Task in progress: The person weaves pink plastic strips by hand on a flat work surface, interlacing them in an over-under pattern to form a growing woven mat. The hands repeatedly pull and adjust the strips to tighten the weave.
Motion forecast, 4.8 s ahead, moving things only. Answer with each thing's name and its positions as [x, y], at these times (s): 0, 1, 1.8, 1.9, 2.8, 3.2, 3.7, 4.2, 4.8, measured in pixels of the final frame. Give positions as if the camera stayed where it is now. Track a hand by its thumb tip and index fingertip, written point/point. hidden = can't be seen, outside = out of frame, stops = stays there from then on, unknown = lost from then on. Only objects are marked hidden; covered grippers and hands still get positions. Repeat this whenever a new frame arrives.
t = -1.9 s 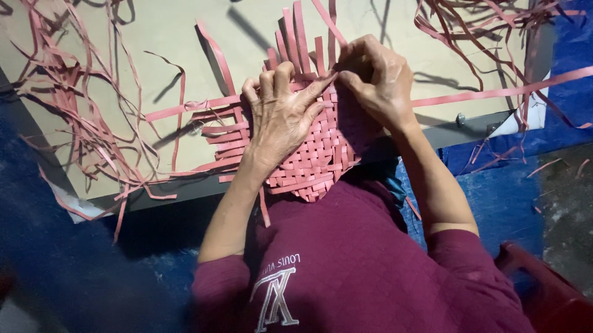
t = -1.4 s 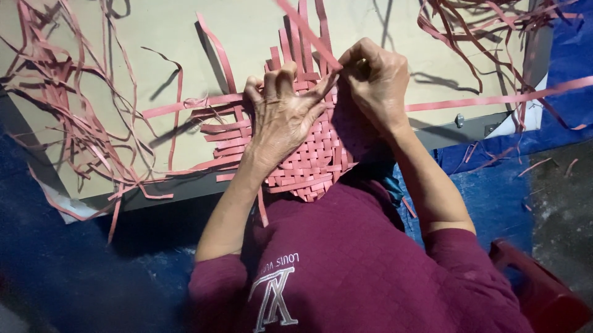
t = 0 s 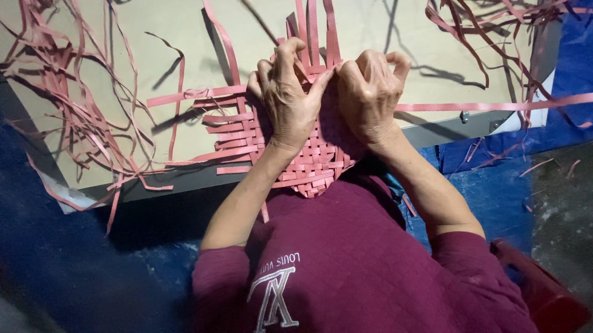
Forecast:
left hand: [334, 73]/[302, 49] [328, 72]/[305, 41] [318, 57]/[321, 34] [325, 52]/[325, 47] [284, 70]/[287, 51] [312, 54]/[314, 63] [310, 72]/[315, 70] [322, 70]/[317, 69] [309, 77]/[316, 71]
right hand: [353, 58]/[346, 74] [350, 67]/[347, 71] [345, 69]/[352, 65] [345, 70]/[353, 66] [345, 67]/[343, 65] [351, 67]/[344, 66] [348, 71]/[344, 68] [344, 74]/[344, 72] [328, 63]/[333, 62]

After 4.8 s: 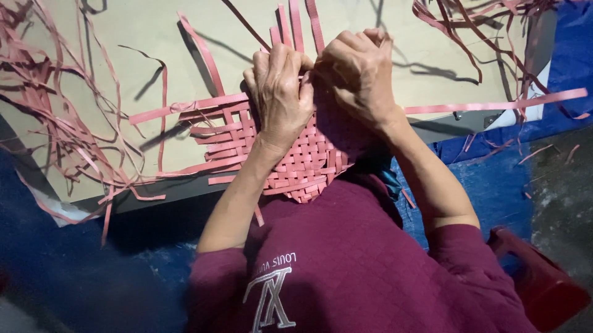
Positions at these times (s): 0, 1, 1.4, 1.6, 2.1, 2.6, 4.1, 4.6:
left hand: [299, 75]/[306, 69] [309, 74]/[308, 70] [302, 76]/[307, 69] [273, 78]/[295, 49] [271, 91]/[306, 79] [294, 42]/[288, 35] [296, 108]/[288, 82] [291, 106]/[286, 82]
right hand: [317, 61]/[323, 60] [357, 59]/[342, 52] [323, 80]/[312, 68] [327, 75]/[313, 63] [298, 69]/[309, 68] [303, 68]/[311, 70] [303, 95]/[302, 77] [330, 80]/[303, 69]

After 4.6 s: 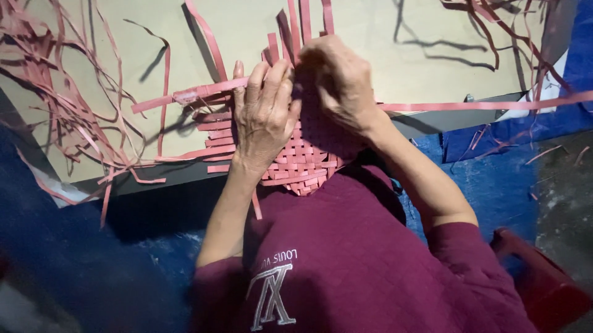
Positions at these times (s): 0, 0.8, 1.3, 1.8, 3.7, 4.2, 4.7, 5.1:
pink woven plastic mat: [297, 127] [290, 125] [293, 124] [291, 126] [273, 70] [268, 74] [267, 75] [272, 77]
left hand: [293, 96]/[288, 70] [257, 60]/[252, 18] [274, 93]/[276, 86] [267, 58]/[257, 56] unknown
right hand: [332, 68]/[305, 55] [288, 62]/[291, 58] [281, 68]/[285, 61] [287, 69]/[292, 64] [339, 6]/outside outside outside [286, 5]/[255, 5]

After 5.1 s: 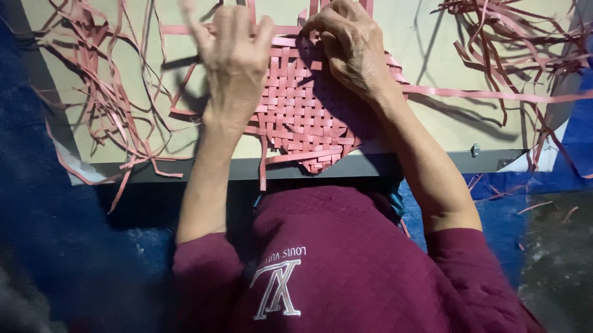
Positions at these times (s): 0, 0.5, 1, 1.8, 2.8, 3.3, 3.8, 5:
pink woven plastic mat: [308, 95] [312, 98] [310, 99] [313, 99] [309, 102] [315, 113] [315, 113] [320, 120]
left hand: [263, 21]/[260, 21] [286, 22]/[282, 24] [283, 34]/[268, 22] [274, 32]/[287, 23] [270, 47]/[284, 19] [292, 37]/[297, 39] [303, 41]/[300, 41] [323, 62]/[344, 44]
right hand: [335, 34]/[307, 30] [327, 33]/[306, 31] [310, 39]/[302, 26] [305, 39]/[305, 27] [314, 34]/[304, 5] [419, 13]/[404, 14] [317, 18]/[324, 29] [383, 54]/[375, 60]

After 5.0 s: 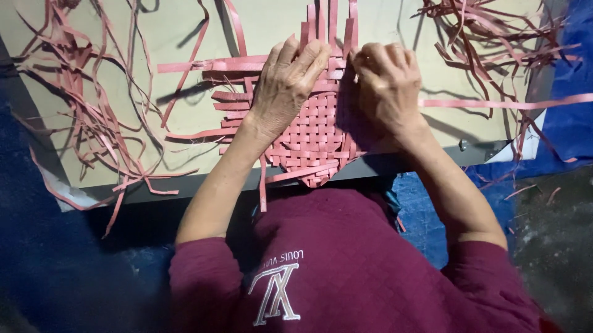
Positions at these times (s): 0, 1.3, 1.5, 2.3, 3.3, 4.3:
left hand: [306, 62]/[325, 42] [315, 65]/[323, 44] [344, 89]/[326, 52] [339, 49]/[327, 59] [340, 49]/[322, 62] [313, 48]/[321, 42]
right hand: [364, 50]/[356, 56] [359, 36]/[363, 45] [359, 44]/[361, 51] [347, 36]/[361, 58] [358, 52]/[353, 52] [352, 45]/[348, 41]

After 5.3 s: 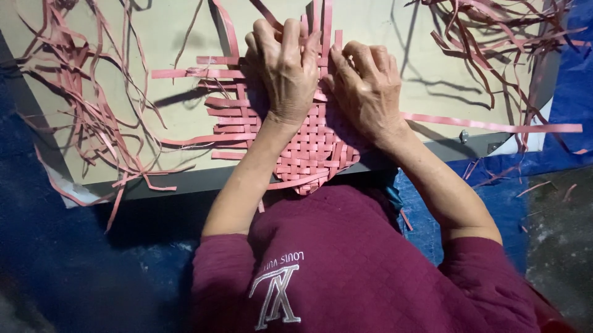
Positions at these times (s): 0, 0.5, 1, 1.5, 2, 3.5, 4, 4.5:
left hand: [315, 29]/[298, 38] [310, 46]/[290, 53] [303, 43]/[301, 61] [303, 41]/[304, 55] [300, 62]/[291, 84] [299, 44]/[280, 49] [288, 71]/[293, 75] [299, 60]/[302, 66]
right hand: [321, 69]/[335, 48] [322, 67]/[330, 46] [321, 65]/[331, 47] [392, 49]/[385, 31] [303, 56]/[320, 48] [311, 87]/[322, 51] [307, 83]/[326, 59] [308, 91]/[329, 56]

